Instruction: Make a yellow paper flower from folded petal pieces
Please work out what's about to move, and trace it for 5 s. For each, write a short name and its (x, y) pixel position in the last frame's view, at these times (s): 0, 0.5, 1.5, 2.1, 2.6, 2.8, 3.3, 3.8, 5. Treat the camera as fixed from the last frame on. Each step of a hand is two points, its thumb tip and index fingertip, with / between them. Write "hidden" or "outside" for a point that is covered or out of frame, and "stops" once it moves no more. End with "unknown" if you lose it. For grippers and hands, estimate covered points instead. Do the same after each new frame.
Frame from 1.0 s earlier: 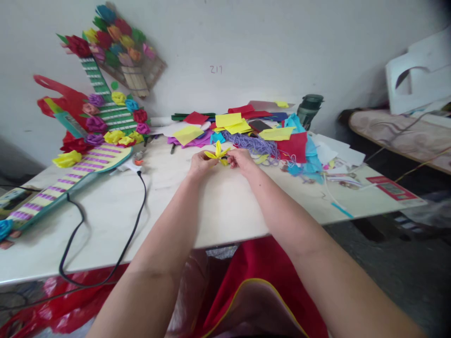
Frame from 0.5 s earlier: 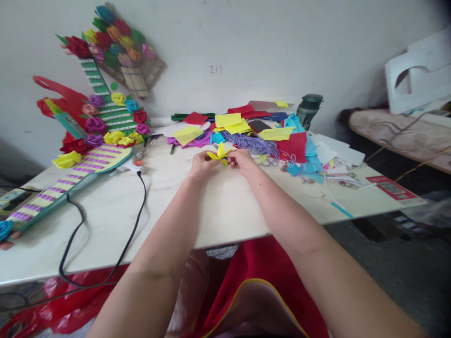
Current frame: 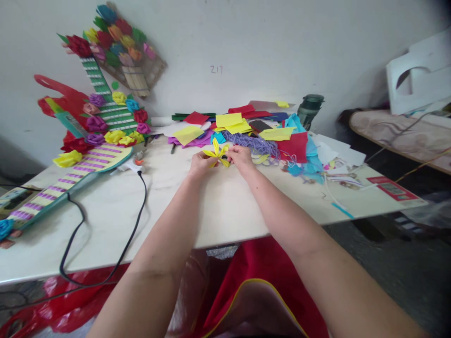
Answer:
yellow folded paper flower: (218, 155) (219, 155) (214, 164) (223, 162) (222, 169) (222, 170) (221, 168) (222, 168) (217, 167)
left hand: (220, 158)/(218, 155) (220, 159)/(218, 156) (210, 144)/(213, 156) (218, 153)/(221, 153) (217, 156)/(220, 158) stops
right hand: (226, 153)/(226, 154) (227, 155)/(226, 154) (220, 158)/(223, 161) (223, 151)/(223, 155) (220, 158)/(221, 160) (219, 159)/(219, 161) (218, 157)/(218, 159) (217, 157)/(217, 159) (221, 164)/(216, 163)

